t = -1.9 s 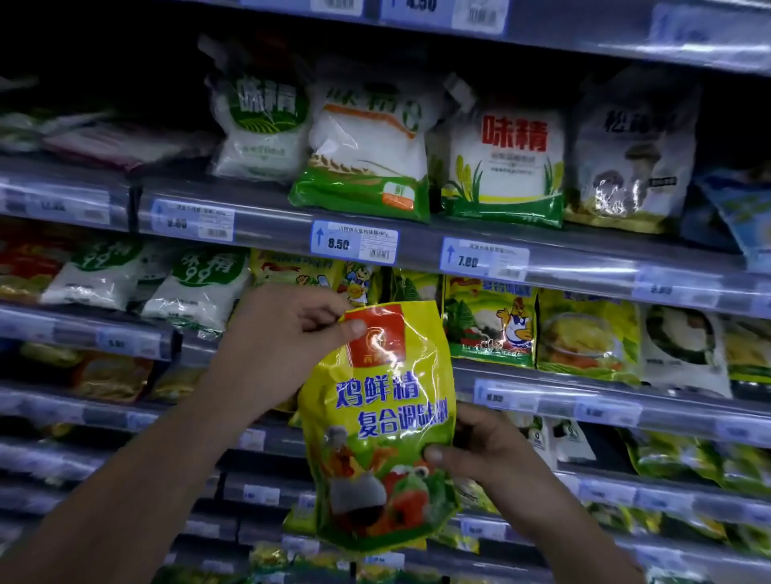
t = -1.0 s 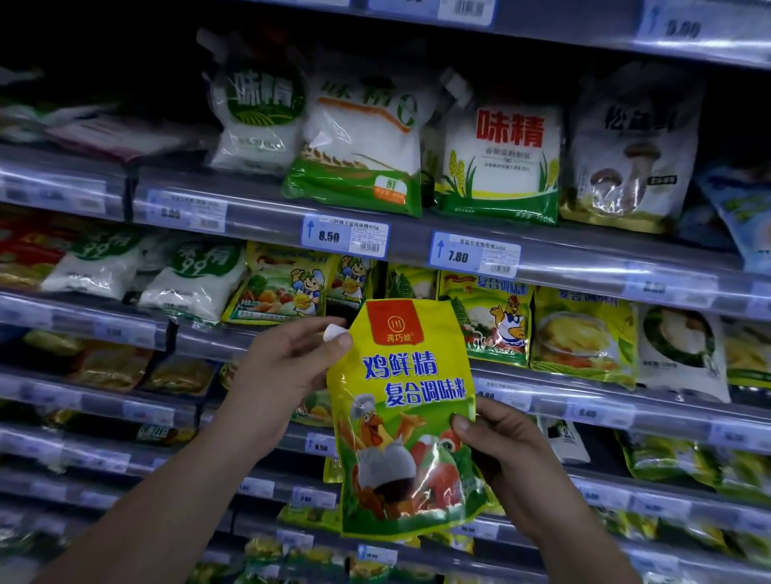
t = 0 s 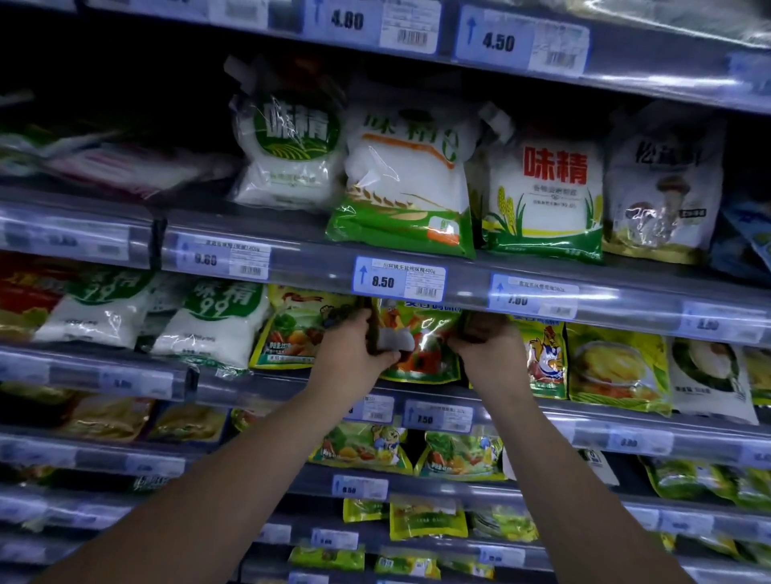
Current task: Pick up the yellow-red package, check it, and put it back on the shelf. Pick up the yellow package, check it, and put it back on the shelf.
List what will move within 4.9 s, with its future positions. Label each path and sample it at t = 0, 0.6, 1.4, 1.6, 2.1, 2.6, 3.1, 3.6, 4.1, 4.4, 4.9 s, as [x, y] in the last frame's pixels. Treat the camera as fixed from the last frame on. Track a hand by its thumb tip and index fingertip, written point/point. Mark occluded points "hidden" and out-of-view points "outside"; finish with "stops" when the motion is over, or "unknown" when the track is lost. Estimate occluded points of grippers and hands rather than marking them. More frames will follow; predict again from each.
yellow seasoning packet with green top: [299, 328] [299, 328] [284, 326] [258, 354] [260, 443] outside outside outside [174, 541] [163, 455] [238, 438]
left hand: [401, 354]/[381, 323] [289, 353]/[288, 320] [253, 337]/[252, 308] [249, 352]/[253, 341] [217, 498]/[232, 458] outside outside outside [170, 418]/[173, 416] [161, 356]/[158, 360] [155, 316]/[162, 319]
right hand: [449, 335]/[451, 334] [358, 338]/[364, 340] [311, 299]/[321, 298] [288, 342]/[306, 349] [334, 448]/[308, 443] outside outside [395, 567]/outside [213, 578]/[251, 493] [180, 508]/[227, 431] [251, 465]/[284, 419]

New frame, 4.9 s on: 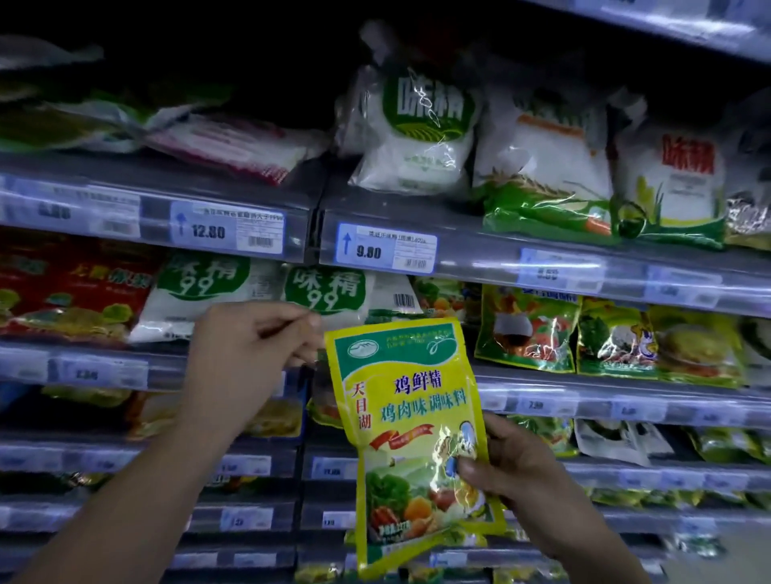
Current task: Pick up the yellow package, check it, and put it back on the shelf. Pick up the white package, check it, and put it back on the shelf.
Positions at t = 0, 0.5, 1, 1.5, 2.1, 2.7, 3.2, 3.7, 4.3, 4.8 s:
yellow seasoning packet with green top: [413, 440] [455, 328] [446, 325] stops
white MSG bag with green 99 label: [328, 296] [328, 296] [328, 296] [322, 315] [329, 365] [303, 409] [297, 433] [318, 448] [338, 367] [339, 308]
left hand: [309, 315]/[321, 319] [427, 344]/[409, 297] [417, 348]/[424, 321] [302, 332]/[282, 301] [296, 391]/[305, 370] [279, 376]/[281, 351] [270, 362]/[286, 355] [263, 336]/[297, 345] [288, 328]/[287, 317] [327, 318]/[302, 286]
right hand: [456, 468]/[441, 416] [475, 312]/[490, 320] [464, 322]/[486, 298] [335, 301]/[358, 317] [353, 349]/[347, 347] [331, 383]/[313, 367] [362, 359]/[332, 356] [393, 361]/[350, 362] [357, 387]/[353, 373] [353, 305]/[376, 309]

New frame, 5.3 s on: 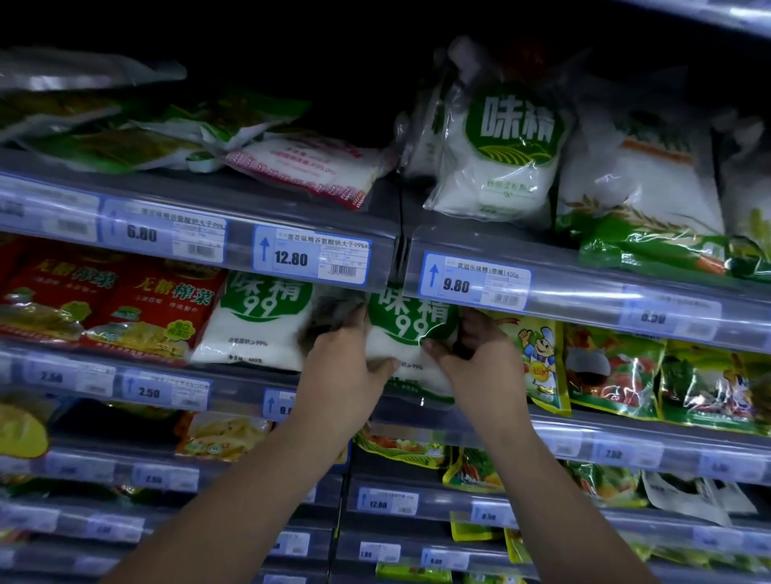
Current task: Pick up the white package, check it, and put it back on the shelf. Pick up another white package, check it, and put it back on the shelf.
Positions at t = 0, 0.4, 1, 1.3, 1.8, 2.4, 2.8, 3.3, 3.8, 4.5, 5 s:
white MSG bag with green 99 label: [258, 319] [258, 319] [258, 319] [254, 313] [262, 352] [265, 476] [151, 460] [69, 435] [137, 444] [188, 382] [230, 332]
left hand: [400, 354]/[368, 303] [392, 343]/[358, 293] [295, 331]/[293, 290] [225, 339]/[213, 313] [217, 364]/[220, 357] [157, 454]/[188, 452] [108, 415]/[94, 420] [69, 314]/[63, 332] [105, 317]/[118, 323] [133, 318]/[164, 342] [210, 340]/[220, 332]
right hand: [425, 343]/[443, 333] [426, 323]/[440, 323] [395, 325]/[402, 328] [264, 305]/[318, 295] [302, 347]/[318, 325] [315, 455]/[303, 449] [233, 395]/[188, 412] [173, 366]/[148, 380] [264, 330]/[233, 347] [258, 388]/[244, 383] [246, 366]/[275, 337]

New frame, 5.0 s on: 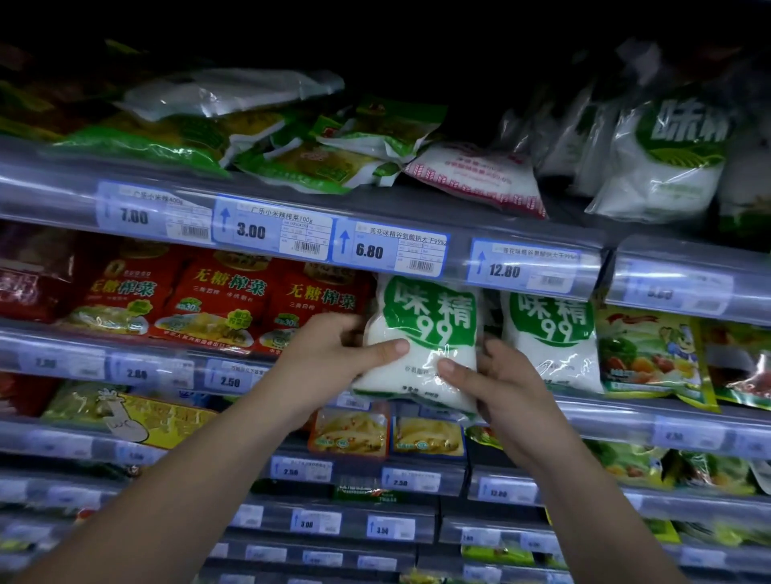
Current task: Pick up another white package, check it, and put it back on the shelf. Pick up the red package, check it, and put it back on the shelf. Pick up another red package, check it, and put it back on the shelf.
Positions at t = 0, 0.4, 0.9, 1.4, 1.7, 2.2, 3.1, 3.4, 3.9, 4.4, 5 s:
white MSG bag with green 99 label: [423, 340] [438, 325] [446, 327] stops
small red pickled mustard packet: [313, 299] [313, 299] [313, 299] [313, 299] [313, 299] [286, 306] [275, 479] [273, 494] [286, 341] [300, 311] [289, 305]
left hand: [407, 347]/[398, 338] [424, 331]/[407, 306] [435, 337]/[415, 309] [311, 320]/[303, 293] [266, 330]/[254, 289] [258, 307]/[237, 275] [219, 374]/[236, 378] [197, 385]/[228, 371] [266, 366]/[260, 336] [207, 295]/[215, 286] [187, 307]/[176, 262]
right hand: [438, 371]/[442, 341] [447, 330]/[476, 304] [459, 334]/[489, 312] [414, 331]/[425, 312] [302, 329]/[351, 290] [314, 282]/[327, 277] [333, 452]/[315, 442] [336, 452]/[315, 445] [325, 368]/[342, 330] [341, 332]/[359, 301] [237, 313]/[243, 287]

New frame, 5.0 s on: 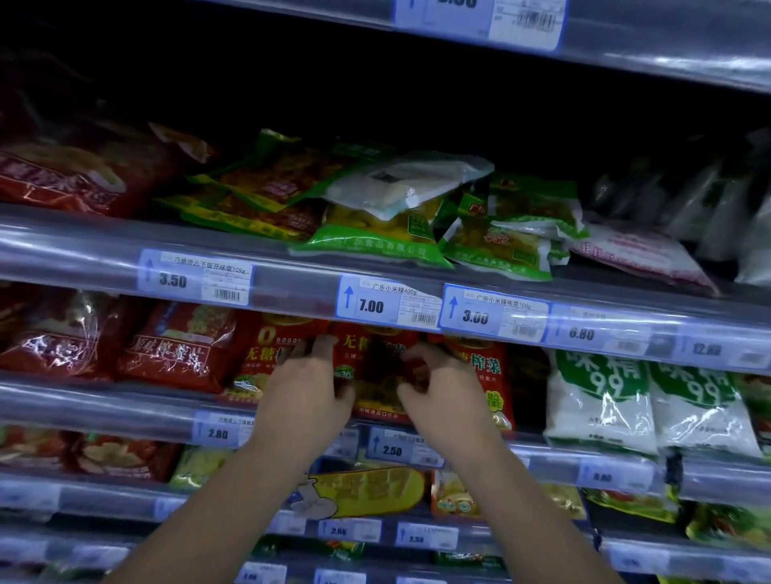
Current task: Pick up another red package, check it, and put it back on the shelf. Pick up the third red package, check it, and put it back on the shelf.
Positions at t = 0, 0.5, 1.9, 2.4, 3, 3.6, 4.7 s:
small red pickled mustard packet: [376, 371] [364, 369] [462, 536] [412, 435] [373, 366] stops
small red pickle packet with gold zero: [267, 355] [267, 355] [267, 355] [267, 355] [267, 355] [267, 355] [261, 390]
left hand: [353, 377]/[335, 332] [356, 356]/[356, 331] [396, 415]/[416, 441] [379, 436]/[380, 438] [266, 387]/[277, 377] [256, 419]/[264, 388] [221, 374]/[237, 366]
right hand: [403, 383]/[400, 355] [384, 356]/[397, 355] [483, 463]/[459, 442] [443, 448]/[441, 423] [396, 363]/[421, 342] [341, 370]/[333, 353] [292, 369]/[303, 365]

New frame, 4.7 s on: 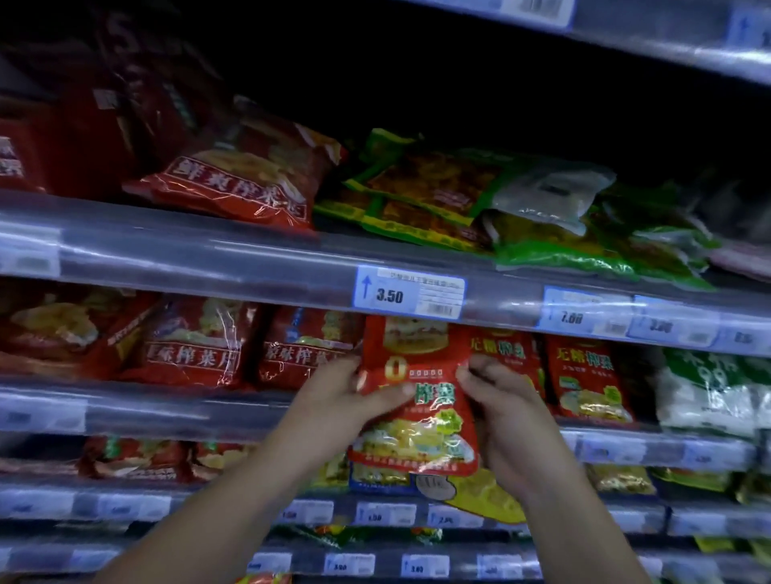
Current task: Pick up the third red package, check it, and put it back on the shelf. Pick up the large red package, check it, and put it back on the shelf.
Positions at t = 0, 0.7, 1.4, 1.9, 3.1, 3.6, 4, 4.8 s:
small red pickle packet with gold zero: [416, 395] [412, 452] [432, 448] [461, 369] [449, 359] stops
large red pickled mustard multipack: [307, 347] [307, 347] [307, 347] [307, 347] [308, 349] [336, 410] [373, 450] [349, 527]
left hand: [417, 385]/[400, 374] [391, 388]/[389, 378] [377, 355]/[387, 388] [321, 342]/[325, 337] [261, 401]/[279, 399] [326, 443]/[326, 420] [354, 506]/[347, 445] [273, 409]/[303, 423]
right hand: [455, 374]/[451, 369] [432, 417]/[421, 398] [447, 420]/[429, 398] [481, 353]/[486, 339] [311, 317]/[341, 308] [365, 391]/[370, 371] [416, 427]/[396, 407] [426, 412]/[386, 418]

